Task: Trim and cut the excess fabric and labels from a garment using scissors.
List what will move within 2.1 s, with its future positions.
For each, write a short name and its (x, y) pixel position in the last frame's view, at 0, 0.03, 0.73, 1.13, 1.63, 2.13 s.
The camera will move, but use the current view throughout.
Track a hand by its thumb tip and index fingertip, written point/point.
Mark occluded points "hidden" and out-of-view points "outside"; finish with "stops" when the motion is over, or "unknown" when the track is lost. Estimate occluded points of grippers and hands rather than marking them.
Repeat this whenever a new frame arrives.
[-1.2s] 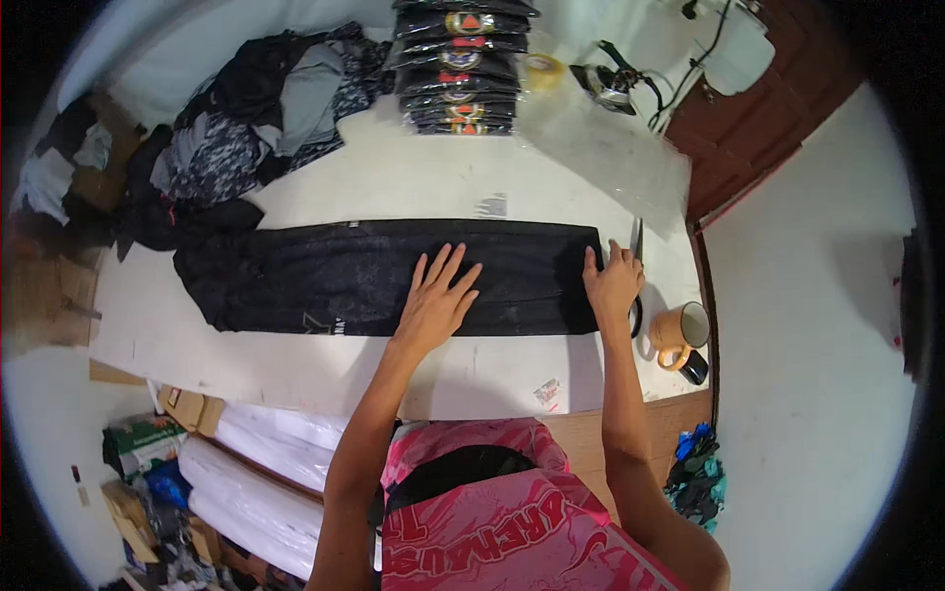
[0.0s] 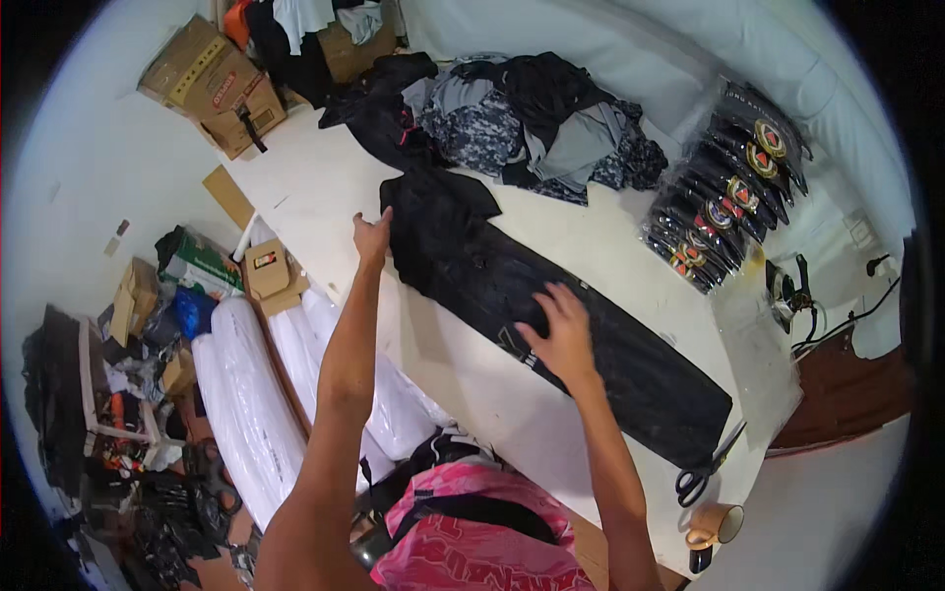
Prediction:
black T-shirt: (534, 301) (534, 300) (562, 316) (604, 346) (604, 353) (601, 354)
left hand: (390, 209)/(357, 214) (394, 206)/(360, 214) (484, 180)/(472, 163) (624, 426)/(632, 408) (513, 385)/(510, 362) (521, 370)/(518, 361)
right hand: (540, 335)/(559, 305) (517, 324)/(535, 290) (520, 273)/(527, 249) (699, 377)/(703, 367) (632, 317)/(632, 284) (640, 365)/(642, 356)

